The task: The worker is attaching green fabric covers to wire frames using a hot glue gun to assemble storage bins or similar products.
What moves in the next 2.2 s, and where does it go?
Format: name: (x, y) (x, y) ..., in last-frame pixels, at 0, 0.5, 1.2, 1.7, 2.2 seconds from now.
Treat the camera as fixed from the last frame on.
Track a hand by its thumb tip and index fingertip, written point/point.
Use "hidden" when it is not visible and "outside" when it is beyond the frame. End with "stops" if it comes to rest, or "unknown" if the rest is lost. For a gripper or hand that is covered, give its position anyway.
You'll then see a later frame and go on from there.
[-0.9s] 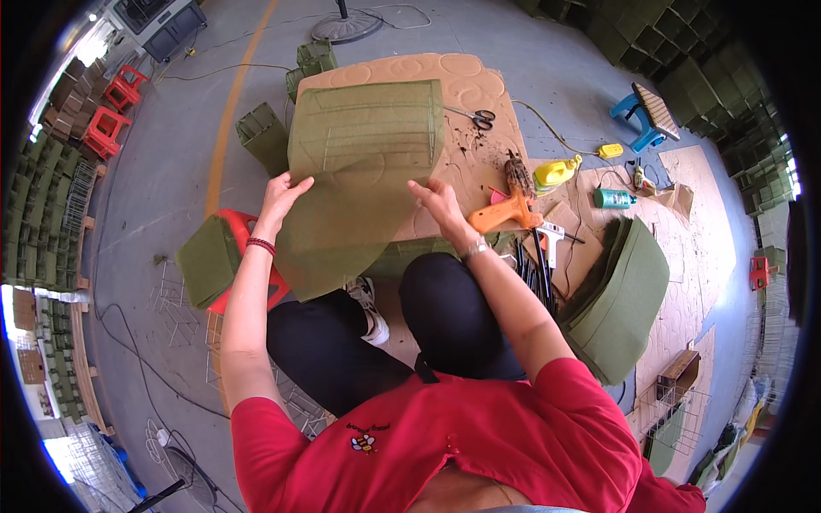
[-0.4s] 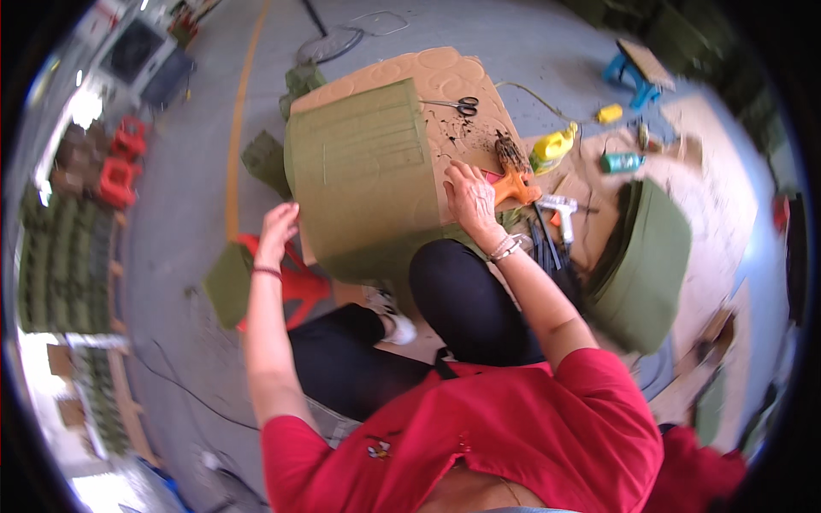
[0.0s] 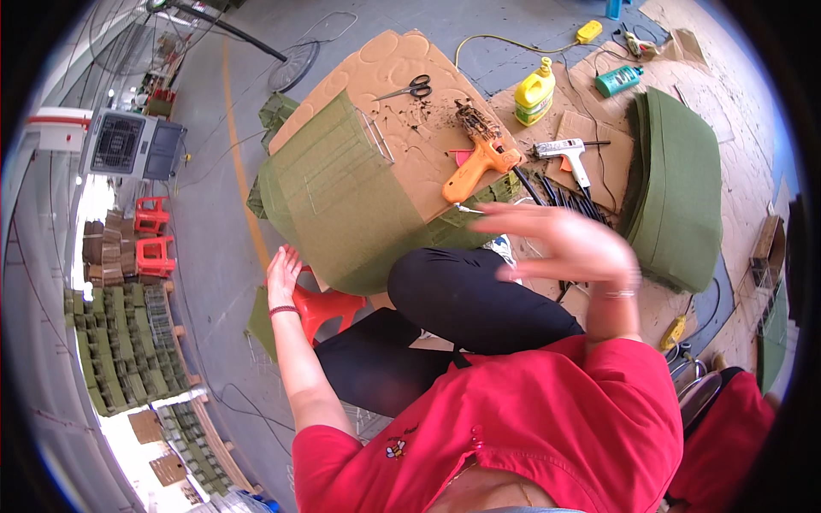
green fabric sheet: (336, 199) (339, 205) (358, 191) stops
left hand: (280, 246)/(286, 245) (262, 222)/(276, 217) (306, 208)/(305, 201) (305, 210)/(304, 207) (303, 211)/(305, 210)
right hand: (528, 280)/(507, 233) (594, 94)/(586, 87) (392, 127)/(398, 127) (393, 142)/(399, 143) (390, 142)/(395, 144)

